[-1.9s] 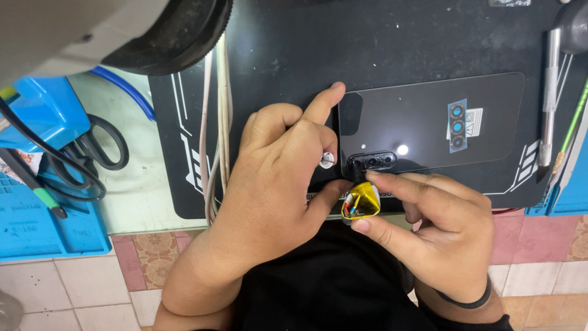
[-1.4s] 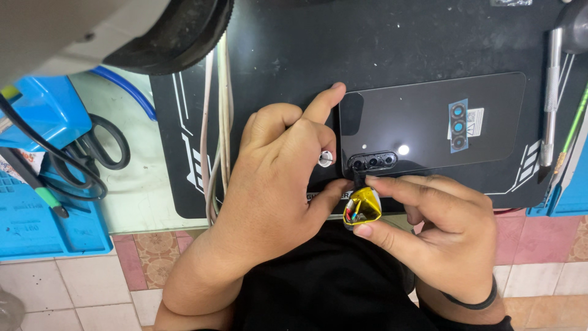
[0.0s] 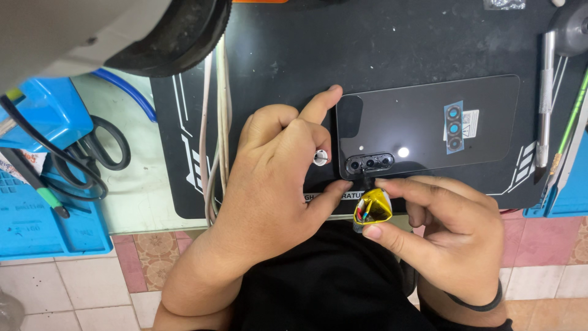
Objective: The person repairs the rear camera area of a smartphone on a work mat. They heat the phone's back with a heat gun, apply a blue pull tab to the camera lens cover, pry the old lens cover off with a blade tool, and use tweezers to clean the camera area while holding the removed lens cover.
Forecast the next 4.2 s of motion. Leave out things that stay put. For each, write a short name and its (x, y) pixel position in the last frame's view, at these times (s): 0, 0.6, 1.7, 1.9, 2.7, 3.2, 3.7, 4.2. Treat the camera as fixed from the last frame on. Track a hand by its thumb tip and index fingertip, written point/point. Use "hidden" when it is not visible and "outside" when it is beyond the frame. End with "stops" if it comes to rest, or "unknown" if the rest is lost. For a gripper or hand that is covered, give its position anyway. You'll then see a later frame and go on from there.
yellow glue tube: (373, 206) (372, 198) (371, 208) (374, 207) (381, 204) (381, 205) (399, 237) (556, 312)
small white glue cap: (320, 157) (319, 158) (317, 159) (316, 159) (316, 160) (315, 160) (315, 160) (272, 261)
left hand: (342, 184)/(336, 93) (340, 186)/(335, 94) (339, 187)/(334, 94) (339, 187)/(334, 94) (340, 188)/(333, 93) (340, 189)/(334, 96) (340, 190)/(334, 111) (326, 270)/(297, 246)
right hand: (367, 232)/(386, 183) (365, 227)/(386, 176) (364, 234)/(384, 186) (367, 233)/(388, 186) (374, 230)/(396, 186) (374, 230)/(397, 187) (398, 251)/(428, 218) (514, 315)/(538, 277)

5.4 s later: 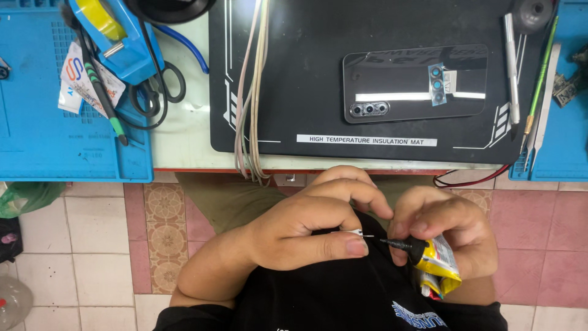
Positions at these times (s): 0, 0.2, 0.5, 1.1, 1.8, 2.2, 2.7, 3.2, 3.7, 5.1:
left hand: (355, 253)/(344, 252) (356, 253)/(344, 251) (356, 254)/(345, 250) (358, 257)/(347, 252) (363, 259)/(353, 252) (363, 263)/(352, 255) (365, 260)/(353, 251) (365, 261)/(353, 252) (365, 265)/(355, 254) (347, 147)/(306, 49)
right hand: (446, 264)/(427, 232) (441, 264)/(421, 233) (438, 264)/(416, 231) (439, 264)/(416, 233) (439, 267)/(415, 236) (442, 273)/(418, 242) (443, 269)/(424, 241) (440, 268)/(422, 240) (455, 256)/(406, 229) (581, 113)/(584, 98)

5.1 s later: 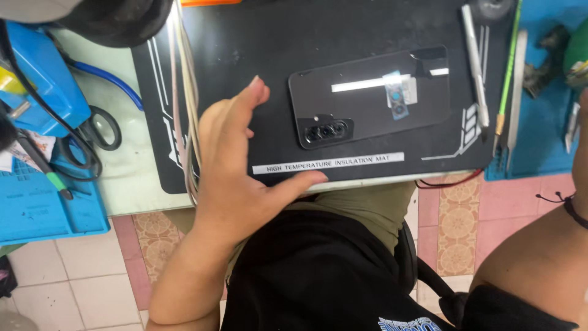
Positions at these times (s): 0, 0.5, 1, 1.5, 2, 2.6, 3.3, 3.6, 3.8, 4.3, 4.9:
dark gray smartphone: (370, 97) (370, 97) (385, 93) (406, 112) (397, 117) stops
camera lens cover with blue film: (396, 95) (396, 95) (396, 95) (396, 95) (396, 95) (396, 95) (396, 95) (396, 95) (396, 95) (412, 113) (415, 135)
left hand: (317, 177)/(252, 84) (322, 146)/(267, 40) (329, 157)/(272, 46) (343, 156)/(299, 46) (267, 111)/(232, 79) (270, 124)/(237, 130) (255, 122)/(223, 140) (245, 120)/(217, 140) (237, 128)/(215, 140) (235, 134)/(220, 143) (244, 129)/(222, 144)

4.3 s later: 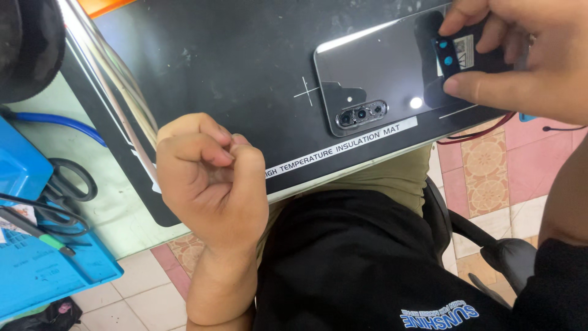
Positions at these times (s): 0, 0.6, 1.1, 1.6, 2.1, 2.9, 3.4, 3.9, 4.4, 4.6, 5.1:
camera lens cover with blue film: (447, 60) (441, 84) (450, 85) (465, 109) (415, 165) (405, 211) (402, 214) (402, 225) (396, 228) (392, 227) (389, 226)
left hand: (239, 141)/(225, 157) (247, 133)/(228, 158) (253, 135)/(232, 159) (359, 174)/(332, 183) (406, 197)/(375, 185) (389, 240)/(371, 224) (378, 233)/(363, 221) (374, 244)/(357, 243) (375, 245)/(343, 240) (372, 243)/(337, 240) (369, 240)/(335, 236)
right hand: (456, 86)/(454, 24) (457, 64)/(471, 33) (451, 130)/(460, 103) (491, 118)/(500, 103) (442, 178)/(446, 158) (429, 214)/(421, 195) (421, 213)/(412, 198) (420, 221)/(409, 209) (414, 222)/(403, 211) (409, 224)/(403, 206) (397, 241)/(394, 211)

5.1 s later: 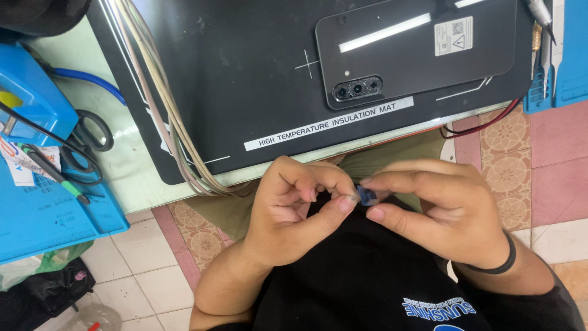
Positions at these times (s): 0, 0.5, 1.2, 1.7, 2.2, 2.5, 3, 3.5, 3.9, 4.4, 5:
camera lens cover with blue film: (367, 195) (383, 187) (427, 132) (392, 79) (369, 79) (369, 77) (365, 71) stops
clear plastic backing strip: hidden (361, 185) (347, 196) (242, 41) stops
left hand: (345, 204)/(309, 195) (345, 197)/(313, 182) (328, 210)/(317, 200) (230, 104)/(227, 77) (345, 112)/(327, 77) (352, 105)/(330, 67) (350, 99)/(330, 63) (351, 106)/(331, 66) (354, 109)/(334, 66) (363, 111)/(347, 63) (364, 110)/(346, 62)
right hand: (375, 212)/(373, 181) (389, 205)/(382, 180) (415, 152)/(432, 122) (401, 90)/(397, 58) (393, 93)/(387, 56) (388, 93)/(379, 55) (384, 90)/(374, 55) (383, 87)/(377, 54) (381, 84)/(376, 52) (382, 82)/(374, 52) (382, 85)/(379, 44)

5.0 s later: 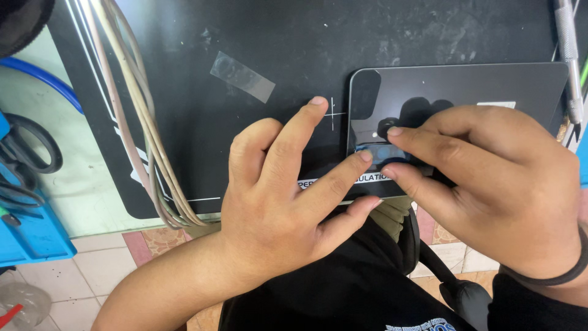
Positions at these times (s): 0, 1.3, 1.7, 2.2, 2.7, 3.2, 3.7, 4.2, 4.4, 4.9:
left hand: (371, 196)/(365, 151) (370, 195)/(366, 152) (377, 196)/(372, 149) (374, 195)/(343, 151) (374, 197)/(361, 153) (370, 194)/(342, 143) (368, 197)/(348, 139) (371, 195)/(347, 136) (373, 194)/(347, 136) (376, 196)/(342, 137)
right hand: (393, 169)/(401, 134) (386, 189)/(404, 157) (383, 185)/(397, 156) (383, 189)/(402, 154) (383, 192)/(399, 154) (380, 194)/(393, 153) (375, 199)/(394, 154) (372, 199)/(381, 155) stops

